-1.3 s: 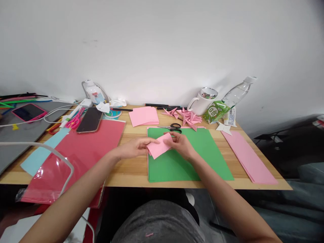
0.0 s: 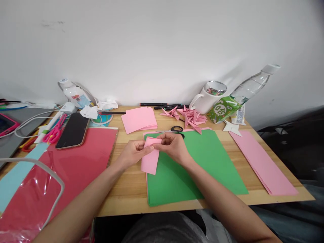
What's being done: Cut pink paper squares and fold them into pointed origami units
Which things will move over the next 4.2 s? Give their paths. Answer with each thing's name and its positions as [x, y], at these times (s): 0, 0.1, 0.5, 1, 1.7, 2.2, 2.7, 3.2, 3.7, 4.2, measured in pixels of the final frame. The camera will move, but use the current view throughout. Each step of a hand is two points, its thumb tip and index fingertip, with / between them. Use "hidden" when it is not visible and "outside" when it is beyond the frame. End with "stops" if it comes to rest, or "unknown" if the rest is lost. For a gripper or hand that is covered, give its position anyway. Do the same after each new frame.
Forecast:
folded pink paper: [151, 156] [151, 157] [149, 156] [149, 156] [152, 153] [154, 148] [165, 156] [162, 159] [163, 157] [163, 156]
left hand: [155, 148]/[155, 149] [154, 146]/[154, 149] [153, 144]/[154, 148] [155, 146]/[153, 149] [159, 157]/[156, 153] [157, 152]/[152, 146] [157, 159]/[162, 145] [158, 160]/[162, 160] [157, 164]/[160, 159] [155, 164]/[156, 161]
right hand: [150, 146]/[156, 143] [151, 147]/[156, 143] [151, 146]/[154, 142] [151, 145]/[155, 143] [153, 142]/[157, 140] [161, 151]/[163, 141] [173, 157]/[171, 148] [165, 162]/[159, 155] [169, 161]/[162, 151] [175, 161]/[170, 150]

